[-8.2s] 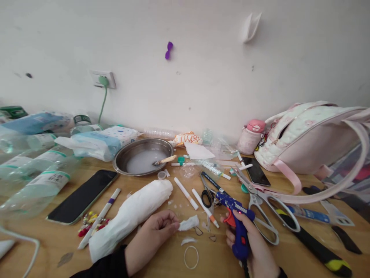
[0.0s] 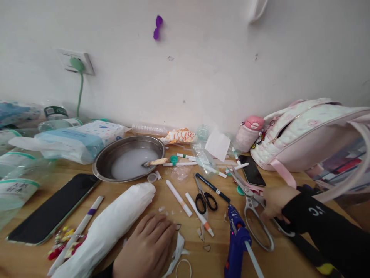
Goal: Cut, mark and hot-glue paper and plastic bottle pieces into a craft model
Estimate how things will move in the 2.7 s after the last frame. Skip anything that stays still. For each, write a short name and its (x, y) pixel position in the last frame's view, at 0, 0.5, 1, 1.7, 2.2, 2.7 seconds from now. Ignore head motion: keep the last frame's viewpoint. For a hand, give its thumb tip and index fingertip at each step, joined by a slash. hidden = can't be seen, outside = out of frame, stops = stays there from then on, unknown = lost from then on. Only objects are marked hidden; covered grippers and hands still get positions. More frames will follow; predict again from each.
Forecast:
white paper sheet: (217, 144) (225, 152) (225, 156) (224, 163) stops
clear plastic bottle piece: (203, 157) (203, 157) (203, 157) (203, 157) (203, 157) (212, 146)
left hand: (170, 238)/(179, 230) (172, 241)/(181, 230) (173, 241)/(181, 231) (173, 244)/(181, 235) (171, 239)/(179, 232) (173, 241)/(184, 235)
right hand: (250, 185)/(263, 194) (256, 222)/(262, 221) unknown

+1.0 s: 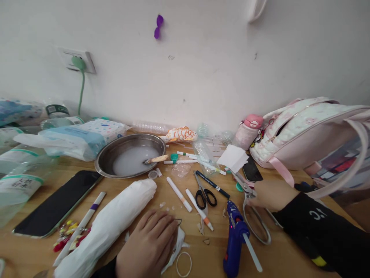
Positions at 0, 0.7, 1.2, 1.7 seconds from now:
clear plastic bottle piece: (205, 154) (205, 154) (205, 154) (212, 143)

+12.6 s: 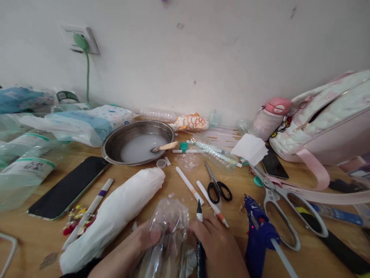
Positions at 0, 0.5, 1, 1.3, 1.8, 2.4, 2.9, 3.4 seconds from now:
black marker pen: (200, 239) (198, 239) (199, 243) (197, 245) (204, 244) (207, 244) (206, 245) (239, 250)
right hand: (195, 237)/(191, 241) (202, 228)/(193, 232) (207, 238)/(192, 240) (209, 249)/(194, 247) (212, 247)/(200, 245) (209, 241)/(199, 245) (202, 236)/(198, 242) (223, 237)/(213, 230)

